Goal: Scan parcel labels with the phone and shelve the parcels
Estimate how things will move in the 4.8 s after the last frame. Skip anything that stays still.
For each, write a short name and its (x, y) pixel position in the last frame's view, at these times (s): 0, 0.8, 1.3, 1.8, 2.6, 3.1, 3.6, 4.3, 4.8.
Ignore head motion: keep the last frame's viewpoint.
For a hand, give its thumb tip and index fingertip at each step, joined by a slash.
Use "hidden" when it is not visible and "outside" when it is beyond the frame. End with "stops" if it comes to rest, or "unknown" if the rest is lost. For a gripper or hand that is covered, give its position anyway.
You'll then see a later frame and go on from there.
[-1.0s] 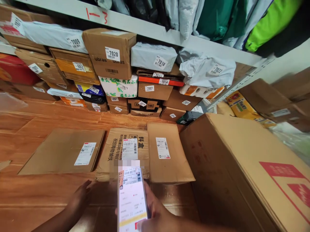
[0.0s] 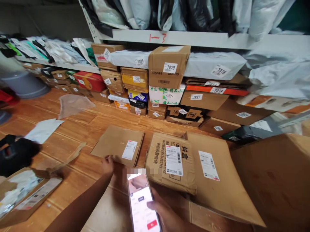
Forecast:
smartphone: (143, 203) (120, 158) (120, 158) (122, 164) (130, 167) (133, 168) (136, 169) (143, 166) (153, 162)
left hand: (111, 155)/(110, 155) (98, 158)/(99, 158) unknown
right hand: (147, 205)/(139, 188) (129, 152)/(121, 152) (129, 152)/(121, 152) (119, 177)/(127, 157) (132, 165)/(134, 156) (132, 178)/(137, 157) (134, 184)/(139, 161) (142, 177)/(148, 156) (152, 172)/(158, 154)

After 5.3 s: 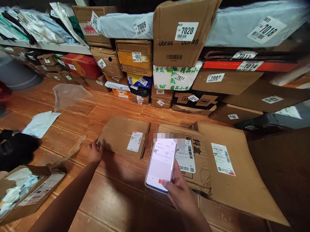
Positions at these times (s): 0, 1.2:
smartphone: (161, 164) (165, 172)
left hand: (101, 144)/(96, 140) (108, 145)/(105, 140)
right hand: (161, 179)/(166, 153) (172, 195)/(167, 158)

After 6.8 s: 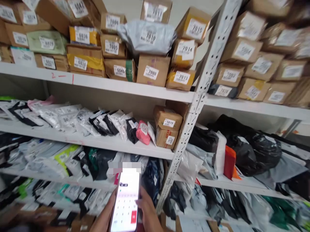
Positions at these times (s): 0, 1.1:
left hand: (115, 194)/(123, 187) (119, 200)/(124, 186)
right hand: (137, 202)/(132, 186) (129, 209)/(131, 190)

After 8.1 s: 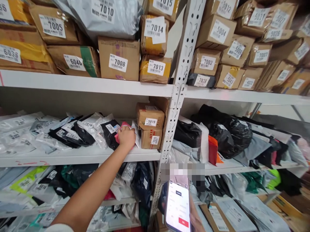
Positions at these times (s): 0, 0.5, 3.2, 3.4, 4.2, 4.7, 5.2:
smartphone: (178, 205) (150, 226) outside outside outside outside outside
left hand: (134, 132)/(134, 130) (139, 206)/(155, 217) (152, 168)/(147, 168) (152, 170)/(149, 170) outside outside outside
right hand: (190, 207)/(181, 189) (148, 230)/(152, 210) outside outside outside/(142, 229) outside outside

